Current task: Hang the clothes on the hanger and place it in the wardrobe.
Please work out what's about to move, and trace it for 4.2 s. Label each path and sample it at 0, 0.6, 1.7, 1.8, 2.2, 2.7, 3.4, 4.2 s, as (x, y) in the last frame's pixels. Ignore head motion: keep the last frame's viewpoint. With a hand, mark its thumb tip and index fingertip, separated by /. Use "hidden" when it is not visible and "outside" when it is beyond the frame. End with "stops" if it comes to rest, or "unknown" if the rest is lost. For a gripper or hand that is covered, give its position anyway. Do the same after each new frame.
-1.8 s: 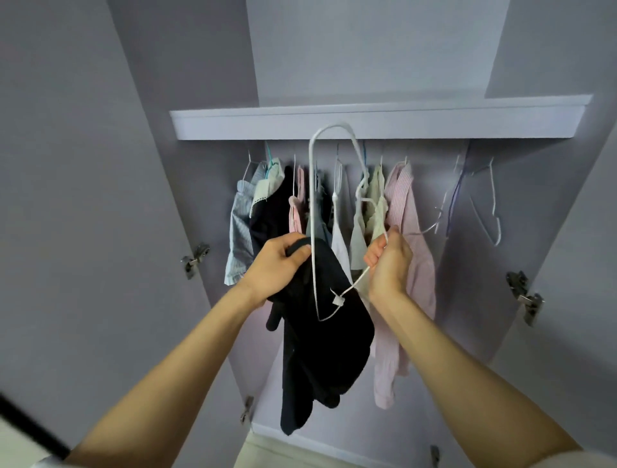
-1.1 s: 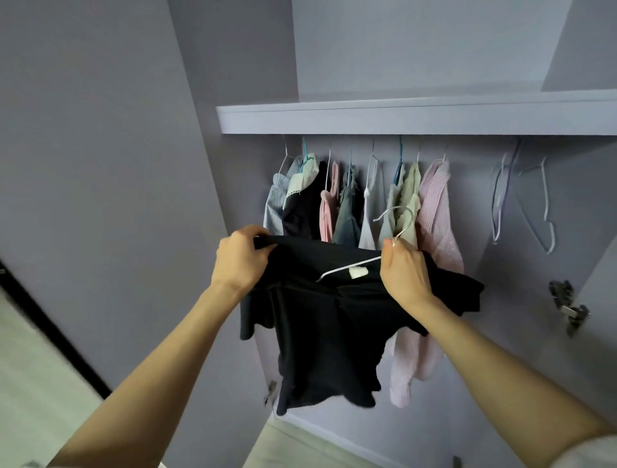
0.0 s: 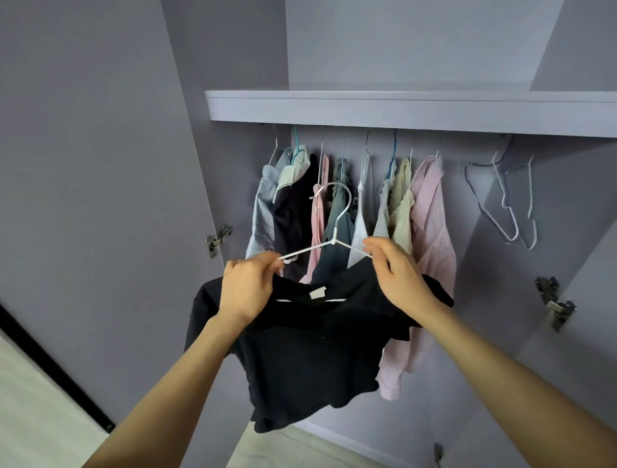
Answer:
black short-sleeved top: (313, 347) (422, 397) (469, 255) (468, 249) (450, 225) (442, 221) hidden hidden
white wire hanger: (330, 259) (412, 304) (484, 196) (484, 187) (461, 165) (456, 165) hidden hidden
pink striped shirt: (432, 246) (432, 246) (431, 248) (430, 243) (426, 239) (417, 244) hidden hidden
pale yellow top: (402, 217) (402, 217) (402, 217) (402, 217) (407, 243) (396, 225) hidden hidden
left hand: (275, 255)/(279, 266) (352, 283)/(351, 269) (439, 236)/(462, 218) (434, 234)/(451, 224) (417, 237)/(425, 233) (401, 244)/(411, 222) outside/(81, 461) unknown
right hand: (370, 251)/(362, 246) (475, 345)/(471, 347) (495, 226)/(496, 223) (492, 219)/(492, 217) (464, 196)/(464, 196) (457, 237)/(460, 221) (179, 402)/(167, 409) unknown

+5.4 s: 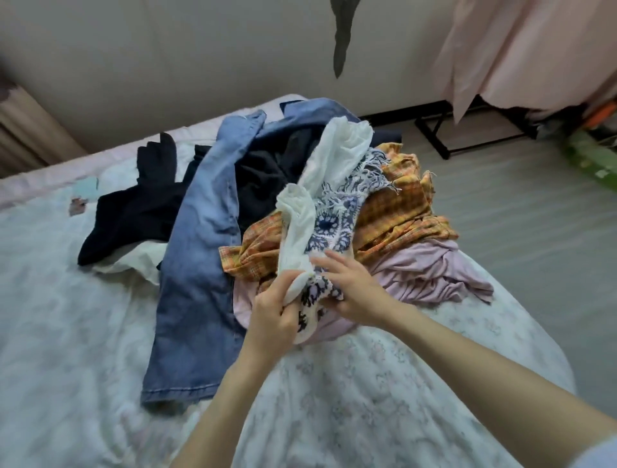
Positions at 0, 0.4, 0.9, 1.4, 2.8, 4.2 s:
cream and blue crochet cardigan: (326, 222) outside hidden hidden hidden hidden
left hand: (297, 293)/(314, 279) (452, 414)/(434, 310) unknown
right hand: (315, 301)/(306, 277) (504, 386)/(501, 379) unknown

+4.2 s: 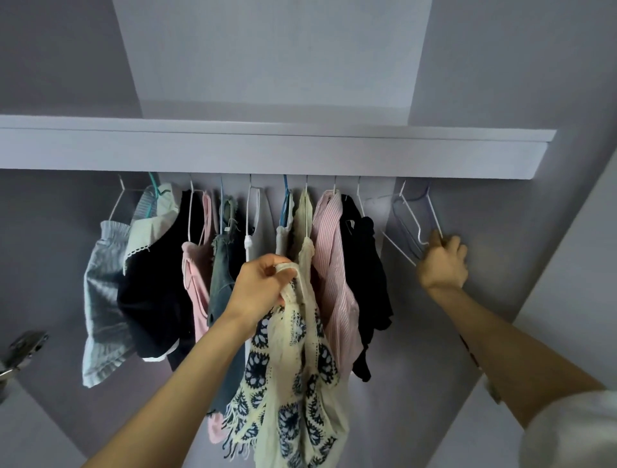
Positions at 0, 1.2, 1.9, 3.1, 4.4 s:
cream and blue crochet cardigan: (289, 376) outside outside outside outside
white wire hanger: (410, 227) outside outside outside outside
left hand: (291, 266)/(298, 266) (216, 446)/(224, 446) outside/(125, 460) outside outside
right hand: (427, 261)/(436, 235) outside (347, 432)/outside (254, 460)/(260, 423) (286, 392)/(270, 381)

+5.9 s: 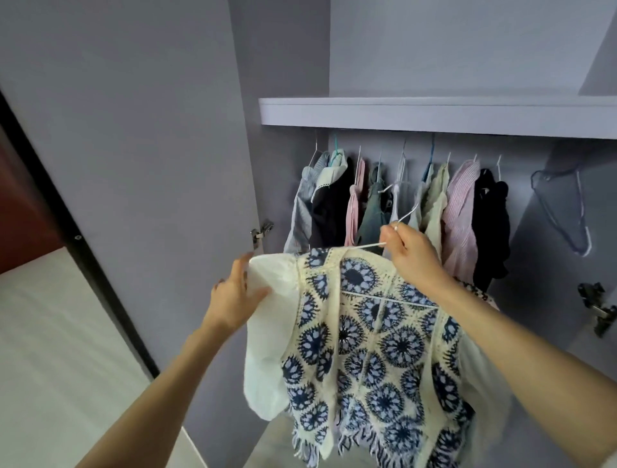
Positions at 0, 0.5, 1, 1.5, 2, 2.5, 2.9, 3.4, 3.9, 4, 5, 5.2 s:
cream and blue crochet cardigan: (366, 347) (370, 336) (375, 344) (371, 357) (353, 337) (338, 329) (338, 346) (369, 353) (478, 404) (497, 417) (531, 276) (529, 261)
white wire hanger: (386, 265) (400, 267) (384, 270) (382, 276) (356, 263) (343, 262) (346, 270) (387, 277) (533, 327) (549, 336) (546, 199) (547, 186)
pink striped shirt: (461, 236) (461, 236) (461, 236) (461, 236) (461, 236) (461, 236) (461, 236) (461, 236) (461, 236) (461, 236) (467, 249) (465, 256)
left hand: (269, 284)/(254, 259) (249, 274)/(254, 275) (320, 268)/(316, 284) (337, 276)/(347, 268) (318, 254)/(323, 258) (306, 250)/(312, 252) (308, 259)/(315, 261) (347, 260)/(355, 262) (435, 297)/(441, 284) (439, 304)/(445, 292) (490, 228)/(524, 211) (492, 224)/(508, 220)
right hand: (384, 227)/(386, 248) (404, 239)/(407, 255) (383, 240)/(392, 259) (379, 245)/(393, 264) (460, 300)/(461, 286) (458, 296)/(455, 301) (464, 278)/(458, 284) (446, 310)/(449, 315) (591, 379)/(595, 404) (606, 389)/(599, 409) (554, 228)/(547, 231) (555, 208)/(547, 212)

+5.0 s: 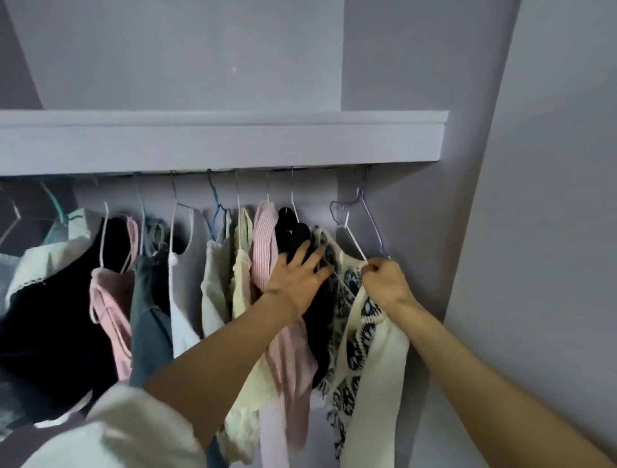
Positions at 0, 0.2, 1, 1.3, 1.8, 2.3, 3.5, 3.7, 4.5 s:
black short-sleeved top: (308, 285) (310, 291) (298, 273) stops
cream and blue crochet cardigan: (364, 338) (357, 318) (337, 328) (336, 351) stops
white wire hanger: (349, 241) (344, 223) (321, 217) stops
pink striped shirt: (284, 333) (290, 334) (283, 329) (261, 357) stops
left hand: (306, 285)/(333, 254) (308, 277)/(322, 266) (306, 297)/(311, 270) (251, 356)/(257, 323) unknown
right hand: (366, 269)/(361, 274) (359, 244)/(354, 251) (335, 254)/(334, 242) (329, 332)/(316, 319) outside unknown

